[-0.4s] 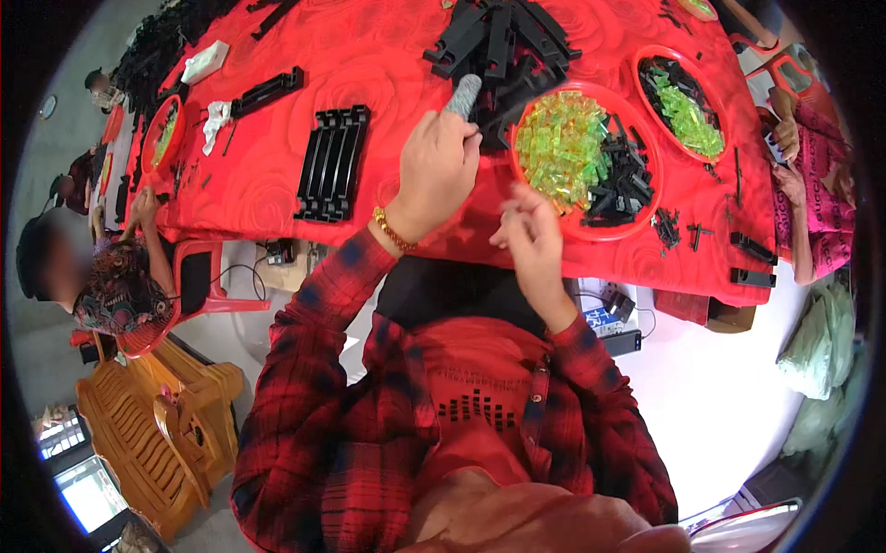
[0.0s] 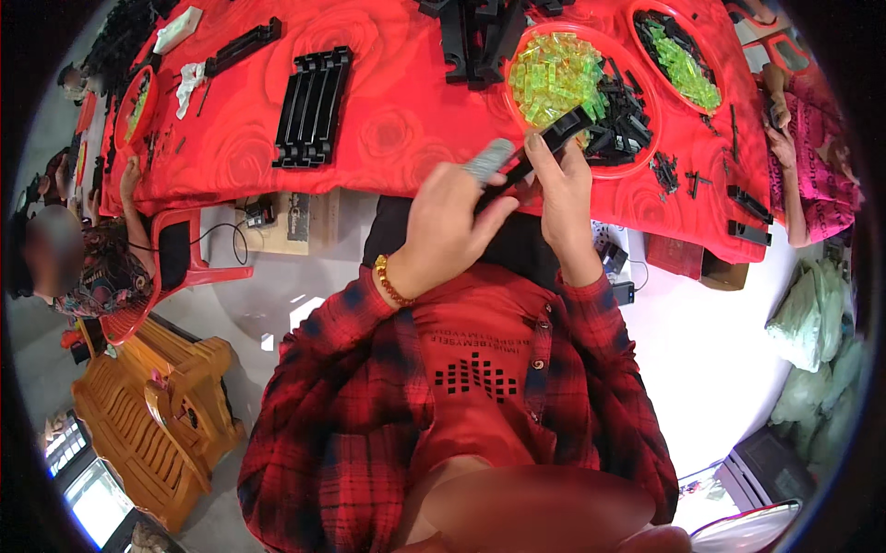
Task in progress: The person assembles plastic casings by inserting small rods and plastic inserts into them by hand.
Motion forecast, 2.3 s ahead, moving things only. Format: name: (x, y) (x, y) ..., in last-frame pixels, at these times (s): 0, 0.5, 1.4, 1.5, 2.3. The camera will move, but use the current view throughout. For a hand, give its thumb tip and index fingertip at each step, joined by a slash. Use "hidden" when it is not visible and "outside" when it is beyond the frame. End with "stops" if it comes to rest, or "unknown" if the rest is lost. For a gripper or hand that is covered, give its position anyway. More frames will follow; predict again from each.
long black plastic casing: (532, 155) (482, 187) (487, 193) stops
small yellow-green translucent insert: hidden hidden (510, 164) (504, 169) (487, 191)
left hand: (499, 197)/(497, 156) (463, 190)/(492, 194) (473, 198)/(491, 203) stops
right hand: (532, 137)/(529, 138) (562, 131)/(559, 124) (532, 165)/(530, 151) (522, 173)/(518, 160) (499, 183)/(492, 176)

